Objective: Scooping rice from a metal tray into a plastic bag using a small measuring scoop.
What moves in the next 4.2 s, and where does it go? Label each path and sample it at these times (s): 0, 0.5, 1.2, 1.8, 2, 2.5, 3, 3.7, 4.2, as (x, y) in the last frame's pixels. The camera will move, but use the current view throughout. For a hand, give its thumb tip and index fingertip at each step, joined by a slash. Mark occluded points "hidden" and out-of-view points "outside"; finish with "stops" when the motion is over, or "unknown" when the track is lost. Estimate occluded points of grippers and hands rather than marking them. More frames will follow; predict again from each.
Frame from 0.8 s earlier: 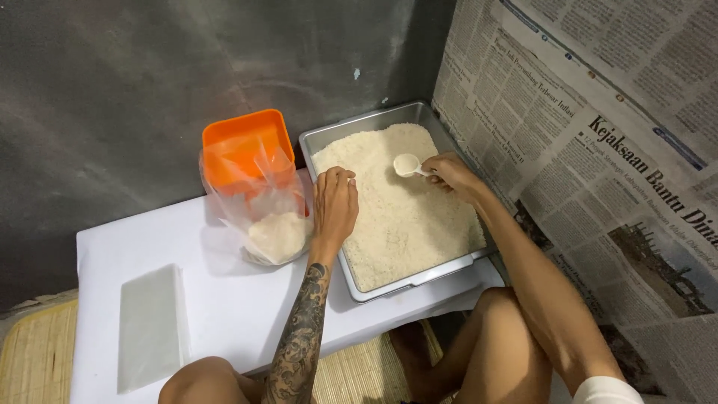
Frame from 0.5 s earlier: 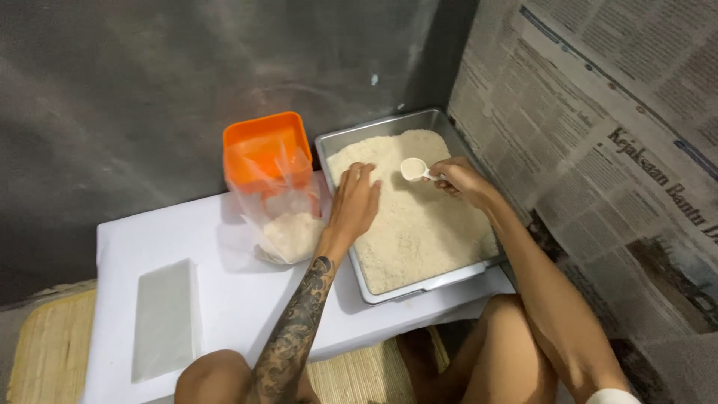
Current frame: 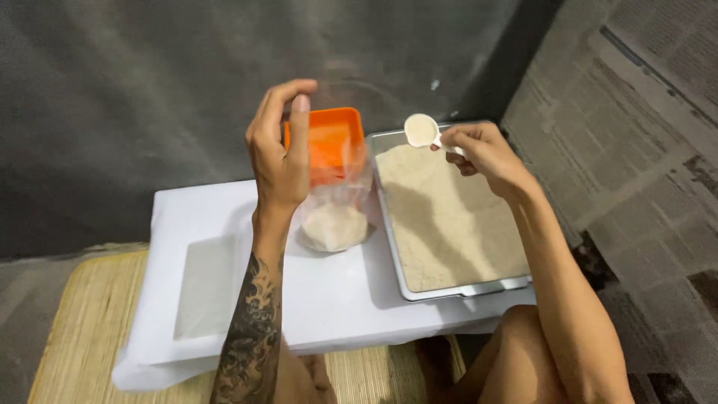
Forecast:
small white measuring scoop: (423, 131) (327, 135) (321, 130) (492, 177) (468, 195) (473, 185) (470, 198) (472, 196) hidden
left hand: (304, 100)/(320, 87) (277, 124)/(303, 117) (273, 127)/(302, 119) (448, 176)/(457, 162) (425, 184)/(431, 176) (419, 186)/(424, 182) (453, 212)/(459, 202) (460, 179)/(454, 181) (334, 85)/(336, 83)
right hand: (447, 142)/(437, 152) (353, 142)/(352, 140) (357, 143)/(354, 144) (499, 193)/(500, 196) (482, 204)/(481, 204) (486, 197)/(485, 197) (484, 203)/(483, 211) (490, 197)/(491, 202) (465, 194)/(465, 189)

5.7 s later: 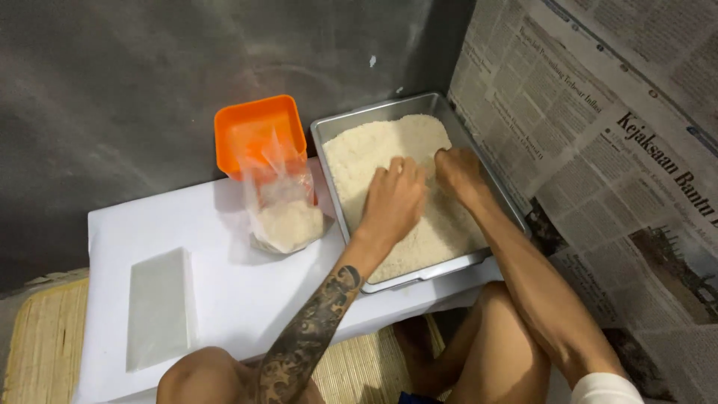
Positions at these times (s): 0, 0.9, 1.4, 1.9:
small white measuring scoop: hidden (413, 154) (375, 124) (246, 142)
left hand: (415, 186)/(414, 175) (378, 171)/(377, 148) (244, 119)/(223, 102) (202, 168)/(186, 141)
right hand: (443, 169)/(446, 168) (430, 156)/(428, 164) (397, 130)/(399, 142) (283, 141)/(276, 156)

